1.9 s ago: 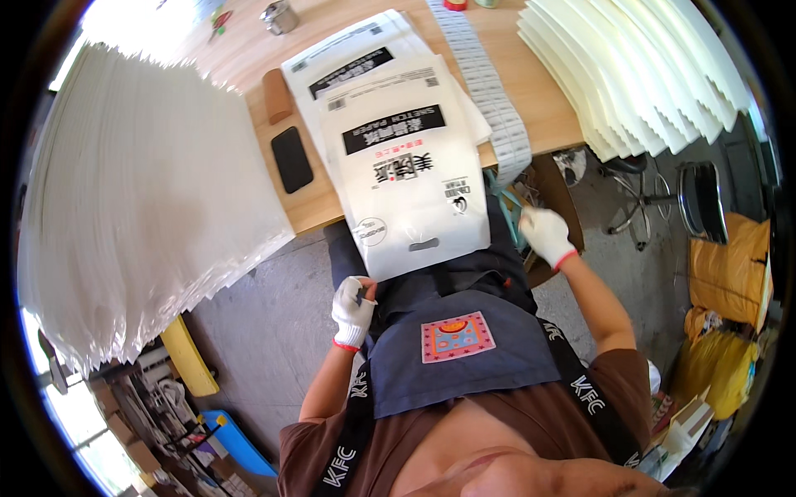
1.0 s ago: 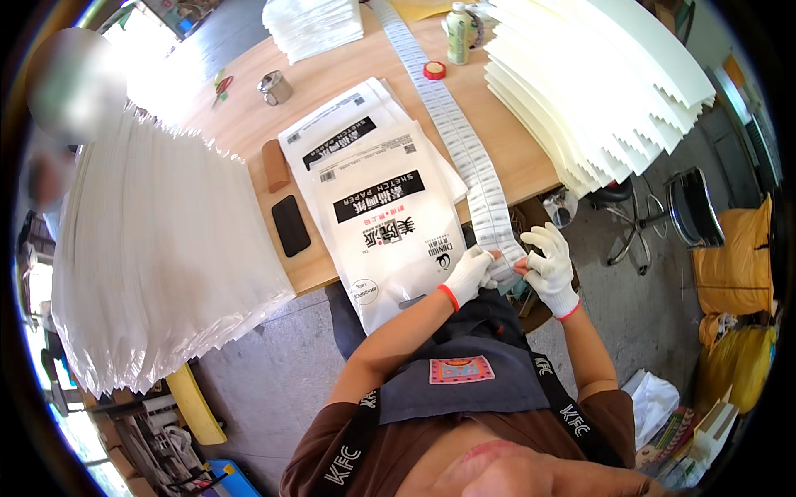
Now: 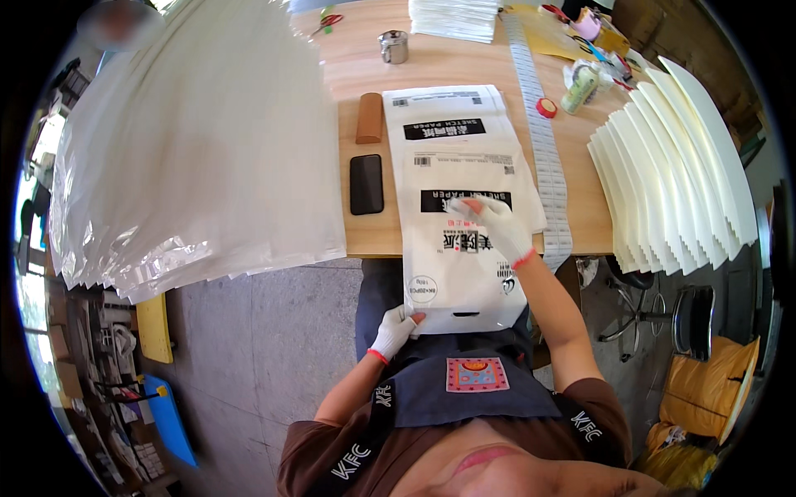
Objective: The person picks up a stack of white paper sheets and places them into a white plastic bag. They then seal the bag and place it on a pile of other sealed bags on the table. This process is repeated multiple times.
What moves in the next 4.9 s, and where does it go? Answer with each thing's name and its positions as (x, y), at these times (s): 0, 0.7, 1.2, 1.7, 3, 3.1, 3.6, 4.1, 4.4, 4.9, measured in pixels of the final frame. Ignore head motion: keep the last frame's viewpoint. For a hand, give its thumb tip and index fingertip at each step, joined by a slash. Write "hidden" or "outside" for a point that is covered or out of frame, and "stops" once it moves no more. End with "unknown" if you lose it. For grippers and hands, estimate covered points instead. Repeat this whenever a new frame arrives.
white printed sketch paper bag: (464, 239) (460, 240) (458, 238) (342, 65) hidden hidden hidden hidden hidden hidden
stack of white paper sheets: hidden hidden hidden hidden (721, 151) (721, 151) (706, 209) (601, 194) (568, 215) (541, 246)
left hand: (422, 314)/(422, 315) (425, 325)/(422, 331) (411, 288)/(414, 285) (164, 295)/(147, 255) (491, 260)/(497, 255) (535, 248)/(539, 243) (690, 191)/(688, 200) (567, 201)/(569, 179) (540, 306)/(553, 254) (455, 212)/(454, 207)
right hand: (475, 203)/(461, 203) (426, 163)/(430, 158) (513, 273)/(520, 270) (485, 127)/(445, 114) (732, 235)/(736, 225) (732, 235)/(734, 223) (698, 298)/(708, 285) (666, 270)/(670, 239) (547, 266)/(557, 247) (555, 285)/(557, 266)

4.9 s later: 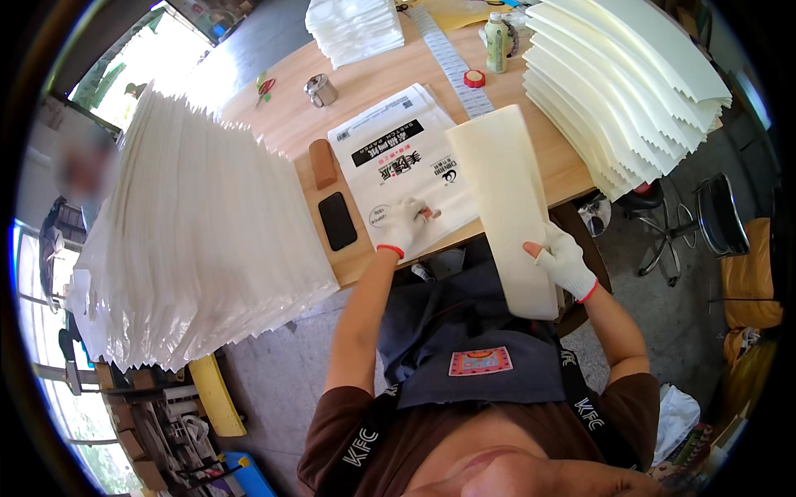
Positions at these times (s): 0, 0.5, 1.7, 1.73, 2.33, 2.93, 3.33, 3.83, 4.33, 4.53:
white printed sketch paper bag: (403, 170) (395, 168) (427, 163) (426, 168) (417, 242) (440, 268) (430, 217) stops
stack of white paper sheets: (510, 211) (498, 219) (460, 199) (455, 193) (428, 249) (442, 268) (430, 217) stops
long strip of sticker labels: (463, 81) (463, 81) (463, 81) (463, 81) (463, 81) (463, 81) (463, 81) (510, 150) (513, 155) (505, 153)
left hand: (425, 213)/(423, 209) (427, 216)/(428, 214) (487, 237)/(495, 233) (501, 232)/(510, 226) (470, 315)/(468, 312) (424, 369)/(414, 372) (414, 341)/(408, 343) (502, 267)/(498, 259) (523, 248)/(524, 245) (517, 251)/(519, 252)
right hand: (528, 244)/(527, 225) (521, 250)/(520, 230) (473, 209)/(471, 198) (468, 212)/(469, 200) (512, 262)/(514, 253) (532, 337)/(539, 332) (535, 297)/(540, 299) (542, 241)/(541, 230) (548, 258)/(554, 250) (546, 263)/(553, 257)

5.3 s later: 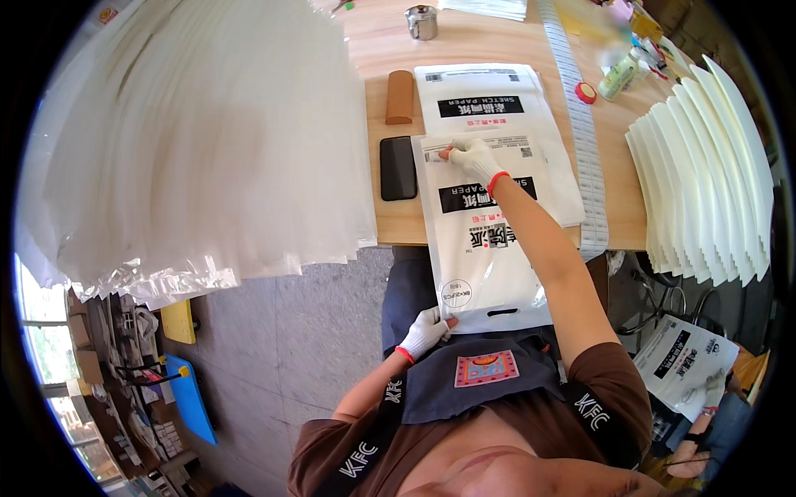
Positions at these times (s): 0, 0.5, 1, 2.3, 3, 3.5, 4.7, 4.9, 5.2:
white printed sketch paper bag: (485, 112) (485, 112) (485, 112) (485, 112) (485, 112) (485, 112) (484, 144) (500, 144) (523, 159)
stack of white paper sheets: hidden hidden hidden hidden hidden (701, 244) (555, 237) (557, 250) (547, 259)
left hand: (457, 319)/(454, 321) (454, 321)/(456, 321) (451, 271)/(452, 261) (362, 277)/(365, 274) (705, 220)/(699, 224) (649, 177)/(643, 175) (481, 170)/(481, 165) (499, 124)/(502, 113) (567, 231)/(575, 225)
right hand: (445, 153)/(444, 153) (438, 144)/(449, 136) (540, 271)/(531, 275) (679, 201)/(680, 199) (770, 241)/(772, 238) (724, 290)/(740, 266) (570, 272)/(576, 257) (564, 263)/(570, 257) (560, 245)/(554, 242)

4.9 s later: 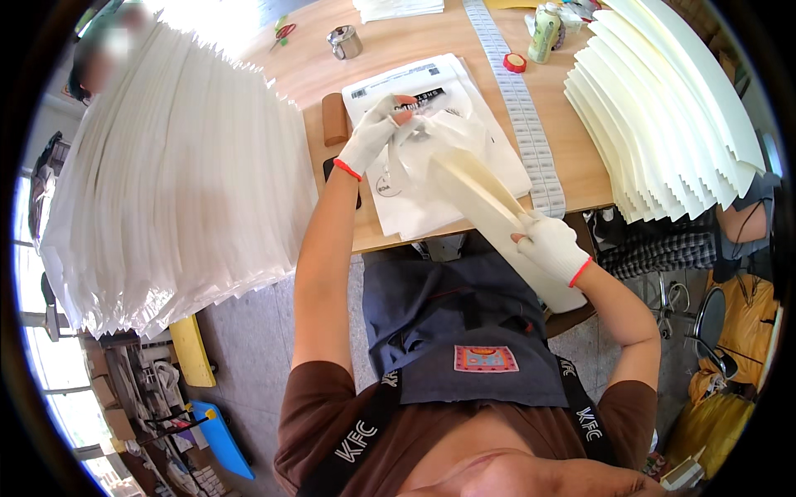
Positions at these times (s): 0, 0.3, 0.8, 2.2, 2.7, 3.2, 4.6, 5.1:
white printed sketch paper bag: (429, 137) (440, 145) (455, 182) (446, 190) (446, 190) (446, 190) (438, 226) (422, 208)
stack of white paper sheets: (504, 227) (497, 239) (462, 201) (446, 190) (446, 190) (446, 190) (438, 226) (422, 208)
long strip of sticker labels: (522, 114) (522, 114) (522, 114) (522, 114) (546, 154) (542, 145) (506, 63) (506, 63)
left hand: (412, 118)/(416, 106) (501, 204)/(508, 196) (493, 236)/(495, 230) (404, 321)/(395, 324) (524, 249)/(516, 238) (534, 250)/(535, 246) (408, 302)/(413, 304) (390, 259)/(387, 248)
right hand: (517, 239)/(526, 231) (507, 221)/(505, 219) (477, 252)/(478, 239) (542, 277)/(542, 278) (562, 258)/(557, 244) (576, 268)/(583, 265) (401, 141)/(403, 135) (484, 254)/(472, 253)

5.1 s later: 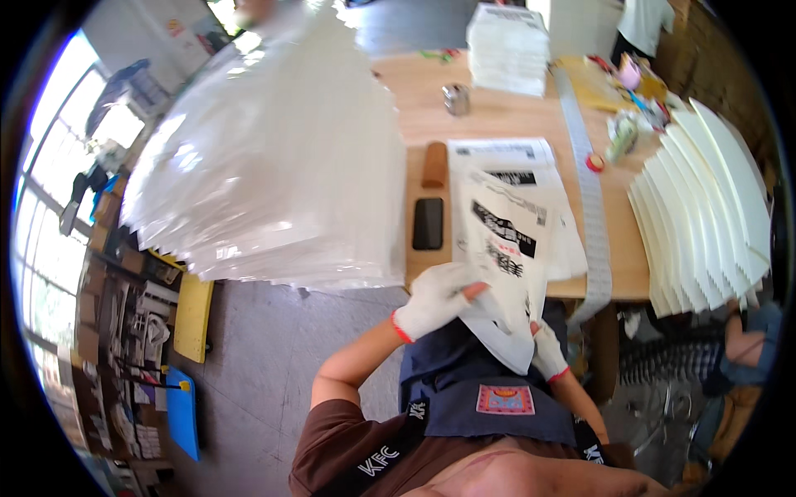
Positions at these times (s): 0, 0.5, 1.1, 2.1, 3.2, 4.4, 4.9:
white printed sketch paper bag: (504, 261) (270, 29) hidden hidden hidden hidden hidden
white printed sketch paper bag: (516, 174) (516, 174) (516, 174) (516, 174) (516, 174) (531, 238) (504, 285)
stack of white paper sheets: (504, 261) (269, 22) hidden hidden hidden hidden hidden
stack of white paper sheets: hidden hidden hidden (750, 196) (595, 283) (534, 257) (506, 290)
left hand: (480, 290)/(478, 281) (104, 103)/(122, 96) (257, 280)/(261, 271) (705, 222)/(705, 240) (518, 272)/(513, 260) (571, 293)/(578, 288) (474, 364)/(484, 341)
right hand: (533, 319)/(523, 316) (424, 4)/(408, 22) (487, 178)/(492, 199) (748, 245)/(752, 246) (594, 306)/(594, 294) (540, 297)/(543, 289) (564, 343)/(571, 342)

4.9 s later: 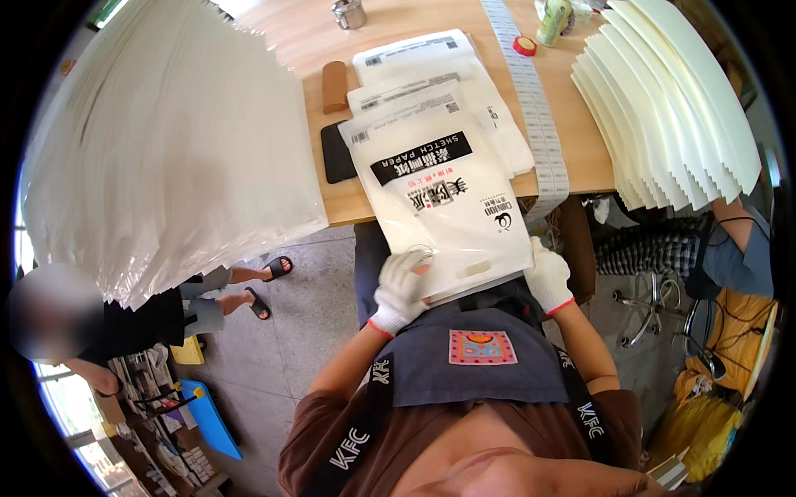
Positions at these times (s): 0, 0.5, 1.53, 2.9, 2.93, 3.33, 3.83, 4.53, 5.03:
white printed sketch paper bag: (438, 199) (450, 216) (443, 171) (444, 211) (443, 210) (442, 208) (433, 178) hidden hidden
stack of white paper sheets: (440, 205) (450, 216) (443, 171) (443, 208) (442, 208) (442, 205) (433, 178) hidden hidden
long strip of sticker labels: (537, 109) (537, 109) (548, 138) (506, 81) stops
left hand: (427, 293)/(428, 268) (406, 310)/(399, 312) (540, 235)/(539, 233) (421, 294)/(422, 292) (421, 294)/(422, 292) (421, 292)/(422, 289) (397, 238)/(395, 218) unknown
right hand: (524, 251)/(533, 248) (523, 296)/(532, 299) (562, 244)/(570, 226) (390, 136)/(392, 138) (388, 135)/(392, 138) (390, 125)/(394, 120) (489, 235)/(480, 227) unknown

